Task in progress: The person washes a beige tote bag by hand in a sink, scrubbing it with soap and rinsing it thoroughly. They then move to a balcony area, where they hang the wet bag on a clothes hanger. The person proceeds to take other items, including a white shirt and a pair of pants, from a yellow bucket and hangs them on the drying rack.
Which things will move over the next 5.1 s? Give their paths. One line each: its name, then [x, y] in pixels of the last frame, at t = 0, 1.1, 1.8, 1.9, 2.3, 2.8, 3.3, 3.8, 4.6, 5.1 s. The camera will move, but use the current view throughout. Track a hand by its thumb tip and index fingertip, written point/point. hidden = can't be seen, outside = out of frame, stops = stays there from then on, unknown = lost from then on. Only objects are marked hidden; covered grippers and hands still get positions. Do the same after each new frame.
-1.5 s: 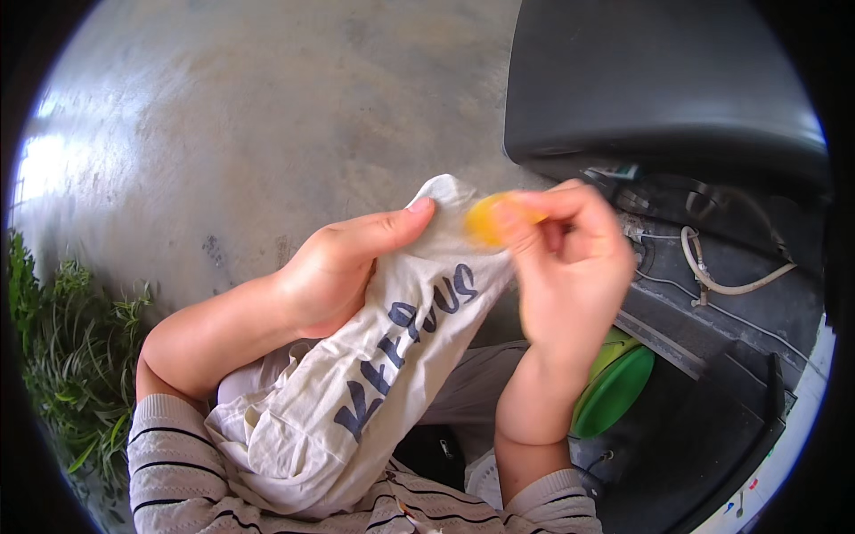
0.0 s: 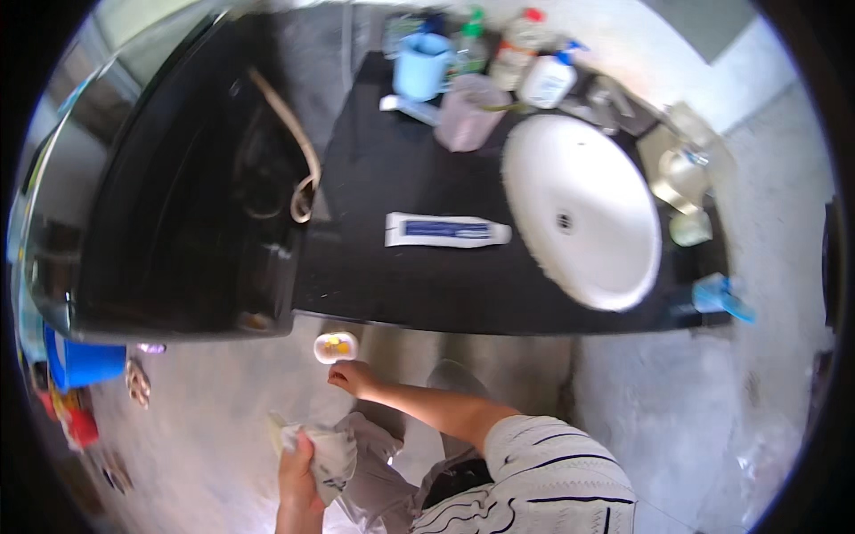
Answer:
beige cloth bag with dark lettering: [325, 458] [649, 195] [600, 235] [600, 238] [603, 240] [605, 240] [606, 238] [608, 238] [619, 245] [594, 268]
metal faucet lever: hidden [635, 97] [624, 92] [618, 93] [616, 96] [615, 96] [613, 97] [614, 97] [618, 104] [618, 104]
left hand: [299, 431]/[318, 424] [621, 132]/[616, 146] [576, 171]/[576, 176] [576, 171]/[576, 175] [573, 167]/[579, 172] [572, 163]/[579, 170] [573, 162]/[580, 168] [575, 162]/[582, 167] [590, 174]/[598, 183] [587, 194]/[596, 206]
right hand: [331, 381]/[334, 378] [553, 274]/[549, 242] [614, 114]/[618, 100] [600, 111]/[604, 91] [600, 112]/[600, 89] [602, 111]/[600, 88] [601, 111]/[599, 89] [607, 106]/[605, 86] [601, 173]/[607, 190] [592, 167]/[602, 188]

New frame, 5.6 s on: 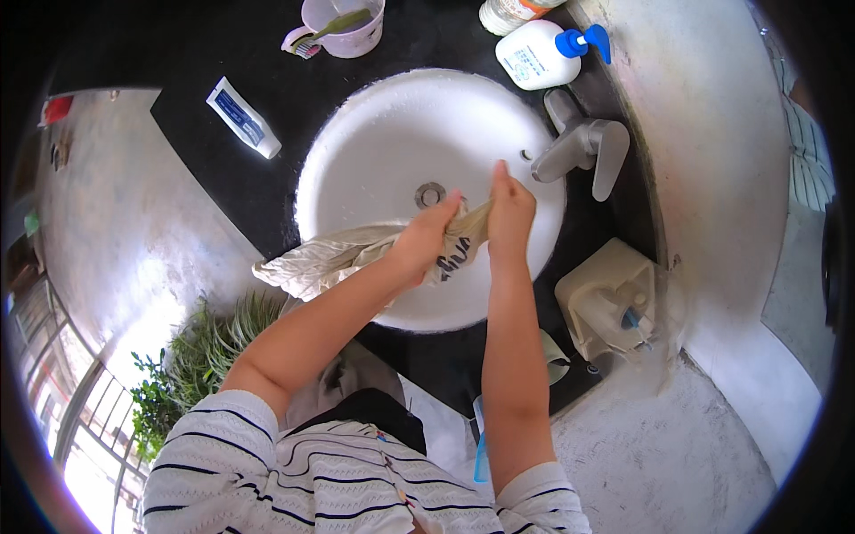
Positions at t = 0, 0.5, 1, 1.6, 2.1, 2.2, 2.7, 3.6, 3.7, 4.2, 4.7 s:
beige cloth bag with dark lettering: [366, 254] [355, 253] [387, 281] [338, 255] [372, 289] [370, 291] [331, 258] [369, 290] [367, 294] [333, 260] [327, 263]
left hand: [453, 191]/[470, 214] [445, 206]/[466, 221] [424, 188]/[436, 211] [435, 199]/[446, 231] [440, 223]/[436, 223] [434, 217]/[436, 234] [424, 193]/[443, 222] [380, 198]/[388, 209] [378, 186]/[397, 203] [427, 202]/[448, 225] [404, 180]/[432, 202]
right hand: [503, 163]/[497, 200] [459, 167]/[459, 205] [507, 175]/[483, 223] [423, 192]/[426, 222] [473, 200]/[456, 236] [467, 202]/[462, 225] [410, 205]/[422, 228] [454, 185]/[453, 225] [444, 182]/[442, 225] [438, 177]/[438, 208] [435, 194]/[434, 234]

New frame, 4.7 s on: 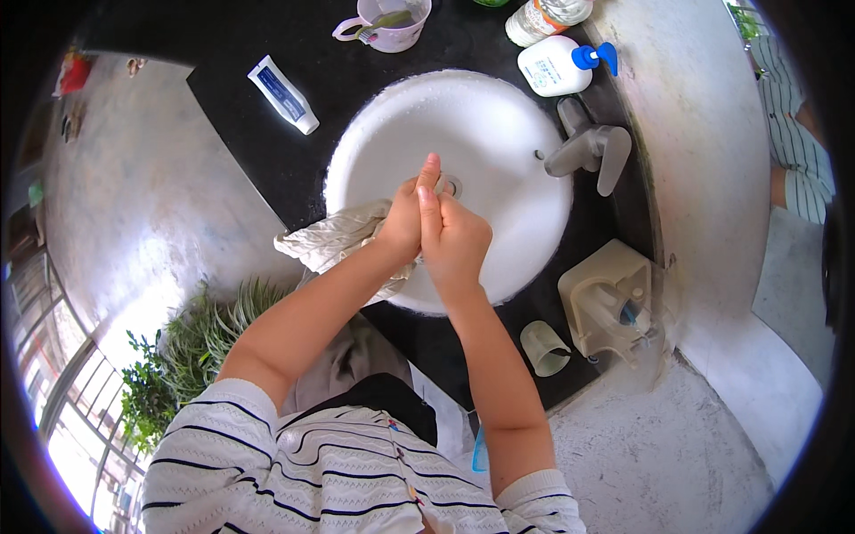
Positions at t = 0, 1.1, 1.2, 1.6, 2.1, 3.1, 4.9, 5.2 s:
beige cloth bag with dark lettering: [353, 235] [418, 242] [416, 243] [423, 243] [443, 227] [426, 245] [453, 235] [426, 256]
left hand: [431, 165]/[452, 188] [475, 156]/[484, 167] [475, 158]/[484, 168] [482, 160]/[489, 170] [523, 147]/[525, 155] [492, 149]/[497, 173] [526, 150]/[518, 159] [509, 168]/[511, 190]
right hand: [461, 176]/[455, 214] [602, 145]/[630, 141] [601, 143]/[628, 138] [609, 146]/[631, 144] [535, 179]/[519, 180] [508, 160]/[493, 171] [561, 183]/[553, 180] [523, 164]/[511, 182]

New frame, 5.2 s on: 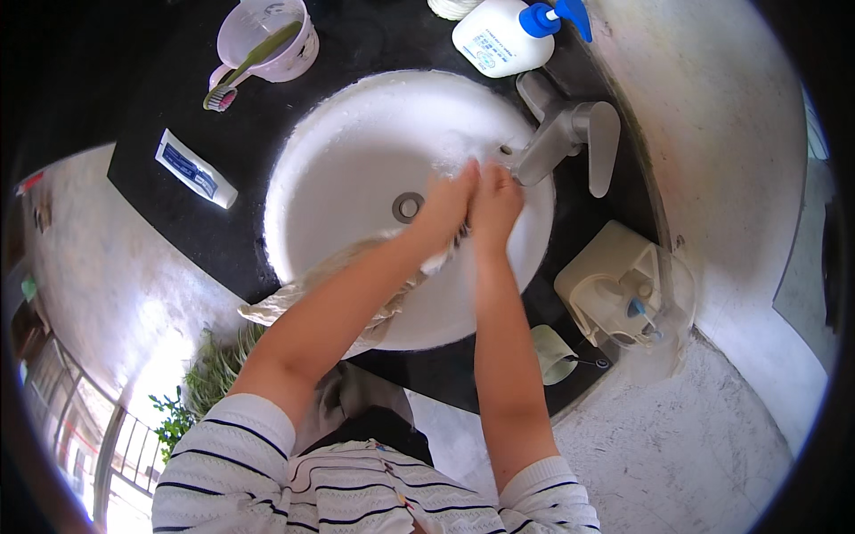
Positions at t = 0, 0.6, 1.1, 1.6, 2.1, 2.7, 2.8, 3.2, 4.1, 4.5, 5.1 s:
beige cloth bag with dark lettering: [398, 294] [386, 299] [424, 258] [402, 281] [377, 298] [378, 294] [386, 280] [388, 276] [374, 285] [379, 295] [385, 284]
left hand: [472, 169]/[480, 192] [438, 182]/[454, 198] [476, 136]/[480, 148] [473, 181]/[470, 201] [433, 191]/[445, 215] [410, 197]/[406, 189] [402, 194]/[404, 183] [403, 181]/[411, 188] [375, 189]/[403, 206] [372, 185]/[393, 198] [406, 176]/[405, 189]
right hand: [486, 163]/[477, 187] [441, 180]/[437, 204] [530, 165]/[518, 154] [464, 173]/[455, 193] [429, 197]/[426, 220] [426, 203]/[430, 207] [432, 203]/[435, 201] [449, 195]/[436, 210] [481, 186]/[455, 217] [490, 216]/[466, 245] [427, 191]/[420, 203]

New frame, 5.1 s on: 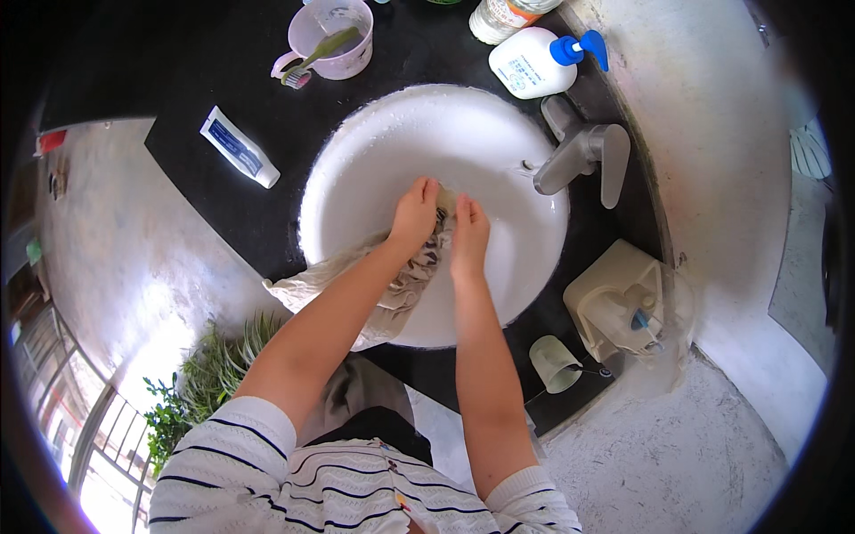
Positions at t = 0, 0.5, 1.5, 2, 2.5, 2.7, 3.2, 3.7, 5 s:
beige cloth bag with dark lettering: [406, 283] [356, 275] [86, 310] [126, 242] [193, 212] [203, 211] [207, 204] [211, 193] [219, 198]
yellow soap bar: hidden hidden [261, 152] [261, 152] [261, 152] [261, 152] [265, 141] [200, 170] [214, 174]
left hand: [437, 184]/[434, 196] [452, 208]/[466, 226] [65, 296]/[77, 281] [90, 242]/[99, 229] [177, 199]/[181, 191] [186, 202]/[190, 197] [191, 197]/[202, 189] [197, 183]/[206, 174] [208, 184]/[216, 179]
right hand: [456, 199]/[447, 210] [459, 201]/[452, 227] [73, 267]/[90, 263] [145, 222]/[146, 226] [199, 209]/[195, 199] [228, 187]/[225, 181] [266, 144]/[266, 140] [205, 169]/[196, 167] [217, 163]/[207, 165]

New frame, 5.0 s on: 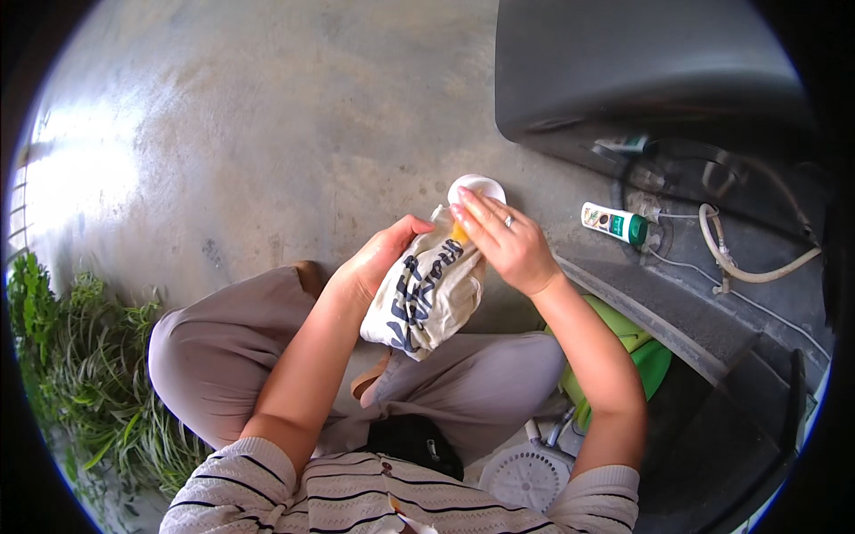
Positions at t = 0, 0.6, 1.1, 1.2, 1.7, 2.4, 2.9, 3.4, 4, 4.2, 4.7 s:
beige cloth bag with dark lettering: [426, 286] [425, 271] [631, 90] outside hidden hidden hidden hidden [712, 532] outside [681, 512]
yellow soap bar: [461, 231] [483, 213] [483, 213] [483, 213] [483, 213] hidden hidden hidden hidden hidden hidden
left hand: [428, 225]/[453, 241] [426, 227]/[445, 214] [610, 40]/[610, 86] outside/[685, 15] unknown
right hand: [486, 222]/[469, 198] [493, 214]/[506, 198] [673, 56]/[641, 41] [725, 32]/[700, 32] unknown

